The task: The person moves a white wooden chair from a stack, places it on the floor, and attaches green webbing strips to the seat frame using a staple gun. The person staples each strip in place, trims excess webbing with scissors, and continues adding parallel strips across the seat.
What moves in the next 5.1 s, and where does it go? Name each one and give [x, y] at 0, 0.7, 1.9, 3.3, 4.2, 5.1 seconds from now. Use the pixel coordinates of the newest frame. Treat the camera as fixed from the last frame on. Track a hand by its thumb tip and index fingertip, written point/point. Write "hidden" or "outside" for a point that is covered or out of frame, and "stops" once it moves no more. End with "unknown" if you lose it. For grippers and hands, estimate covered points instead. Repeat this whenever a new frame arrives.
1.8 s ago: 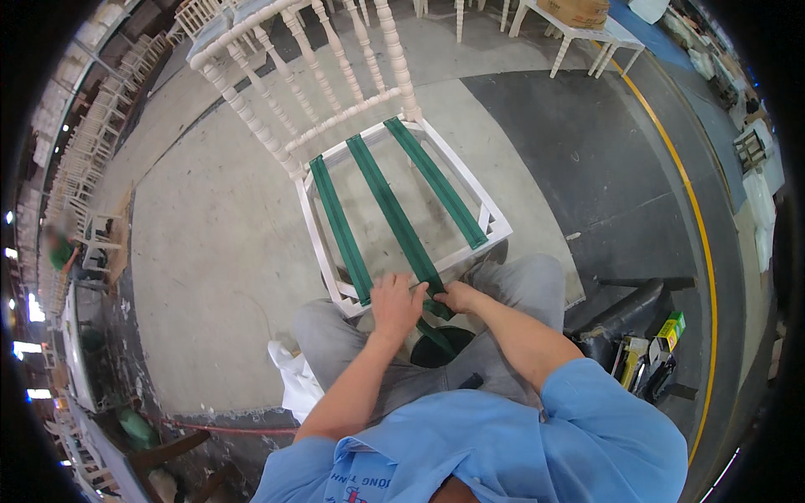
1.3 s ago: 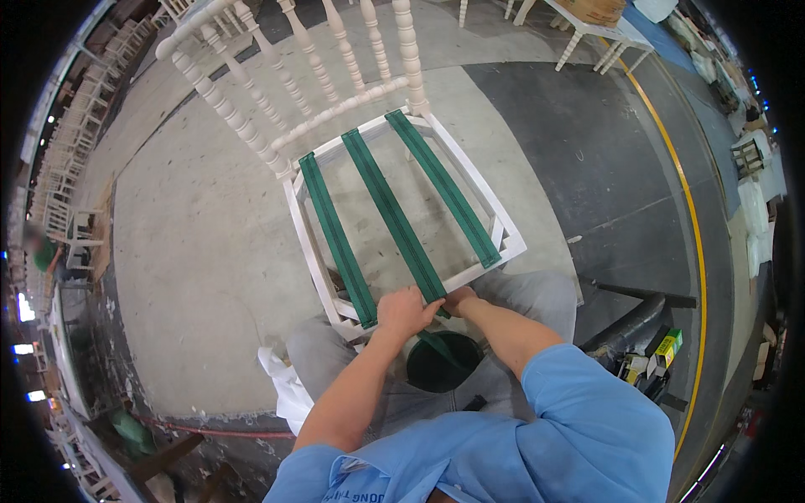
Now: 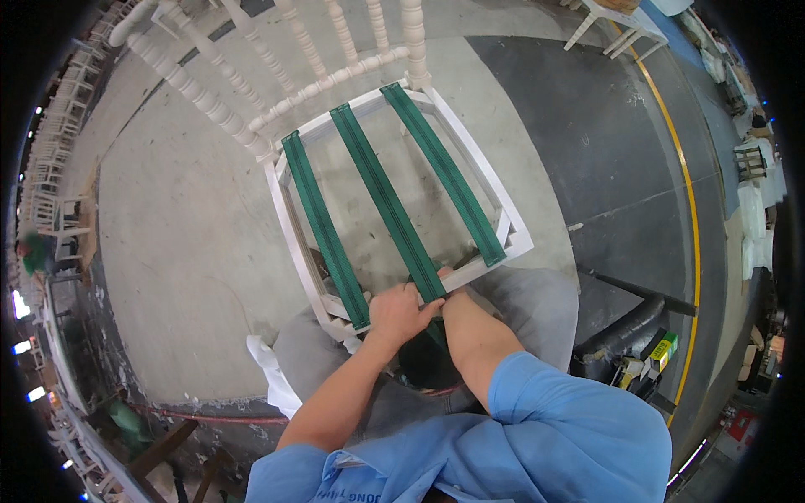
green webbing strip: [387, 201] [387, 212] [373, 215] [378, 203] [400, 193] [396, 194]
yellow pneumatic staple gun: [629, 372] [629, 372] [629, 372] [621, 375] [482, 324] [462, 317]
left hand: [442, 302]/[413, 296] [438, 305]/[414, 300] [431, 282]/[426, 291] [424, 278]/[424, 276] [431, 277]/[439, 281] [433, 279]/[437, 285]
right hand: [435, 253]/[421, 257] [438, 259]/[426, 261] [384, 200]/[371, 217] [616, 376]/[622, 371] [461, 318]/[468, 309] [437, 315]/[450, 308]

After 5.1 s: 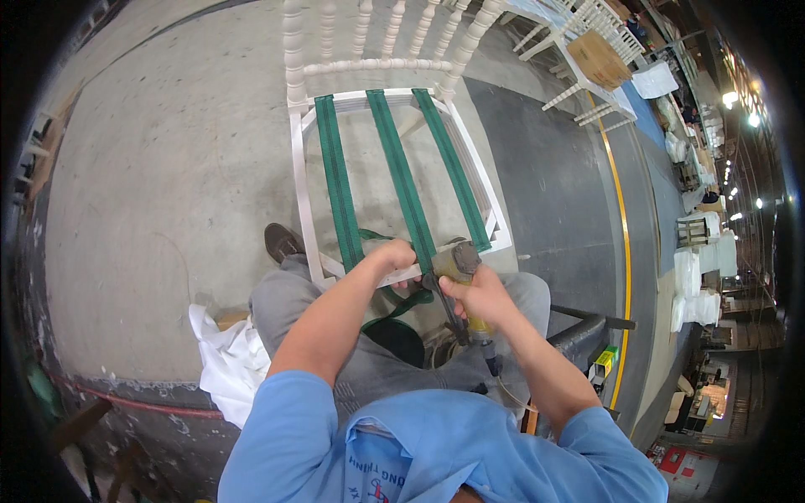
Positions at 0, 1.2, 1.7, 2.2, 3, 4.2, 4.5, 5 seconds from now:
yellow pneumatic staple gun: [463, 284] [530, 313] [485, 285] [464, 277] [545, 294] [576, 380] stops
red and white handled scissors: hidden [605, 412] hidden hidden hidden [571, 413] [565, 428] [577, 322]
left hand: [421, 261]/[421, 269] [437, 306]/[434, 307] [420, 224]/[424, 232] [424, 222]/[429, 231] [443, 242]/[440, 251] [416, 263]/[414, 262] [416, 253]/[422, 260] [415, 232]/[423, 239]
right hand: [440, 281]/[447, 280] [515, 299]/[511, 300] [466, 275]/[467, 276] [448, 272]/[455, 276] [535, 286]/[533, 287] [555, 415]/[568, 414] [558, 423]/[568, 420] [552, 331]/[569, 303]

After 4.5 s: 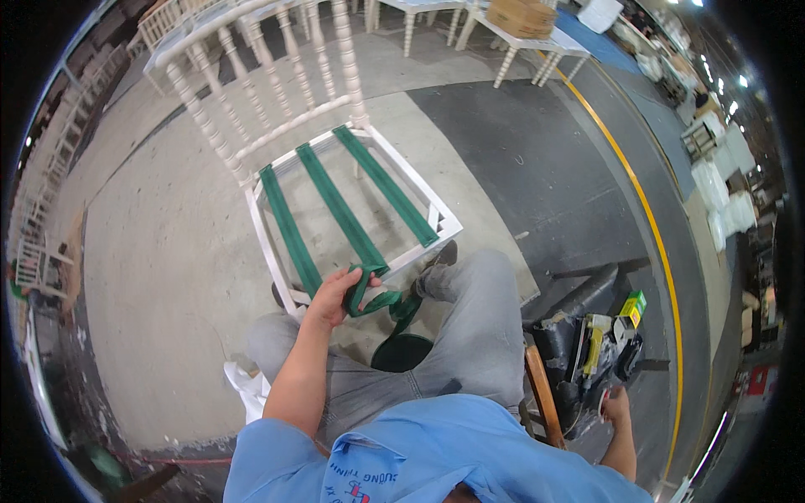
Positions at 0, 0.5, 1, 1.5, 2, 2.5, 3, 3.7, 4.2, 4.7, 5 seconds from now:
green webbing strip: [340, 207] [350, 208] [356, 211] [362, 225] stops
green webbing roll with loose end: [401, 346] [401, 346] [401, 346] [393, 306] [393, 282] [404, 328] [306, 263] [389, 305] [387, 309] [389, 308] [387, 293]
red and white handled scissors: [605, 400] [509, 280] [389, 258] [503, 233] [621, 387] [616, 369] [616, 369] [616, 369] [616, 369] hidden hidden
left hand: [360, 268]/[372, 273] [351, 251]/[364, 254] [361, 254]/[373, 258] [358, 254]/[365, 248] [372, 298]/[366, 291] [423, 312]/[413, 311] [217, 241]/[223, 225] [368, 315]/[371, 311] [356, 300]/[358, 299] [349, 282]/[340, 273] [330, 244]/[324, 236]
right hand: [601, 396]/[613, 389] [524, 300]/[533, 265] [429, 271]/[414, 255] [513, 253]/[524, 225] [609, 396]/[619, 386] [571, 288]/[573, 277] [386, 359]/[380, 344] [381, 303]/[379, 306] [374, 298]/[367, 283] [365, 272]/[360, 262] [347, 235]/[342, 227]

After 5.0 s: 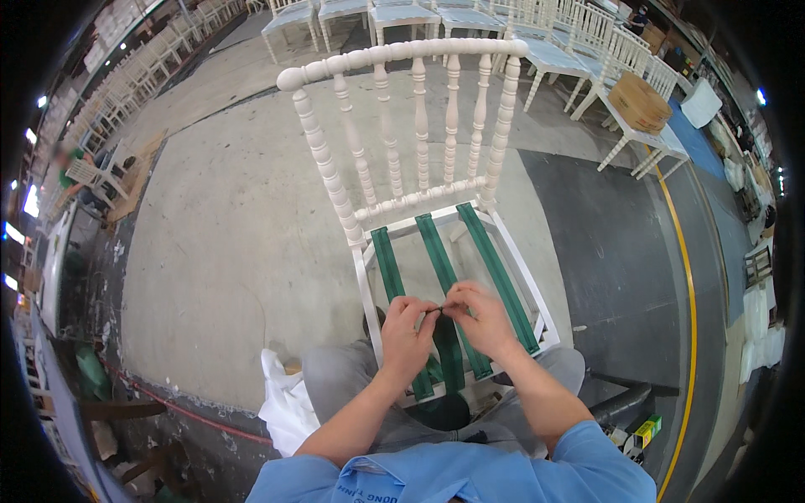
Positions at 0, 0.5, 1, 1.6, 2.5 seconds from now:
green webbing roll with loose end: [449, 352] [432, 307] [432, 307] [428, 312] [432, 318]
left hand: [434, 314]/[431, 304] [399, 252]/[395, 241] [411, 252]/[402, 231] [409, 249]/[399, 227] [409, 249]/[399, 225]
right hand: [451, 310]/[449, 301] [414, 230]/[415, 229] [405, 225]/[411, 226] [588, 324]/[587, 323] [608, 441]/[624, 421]

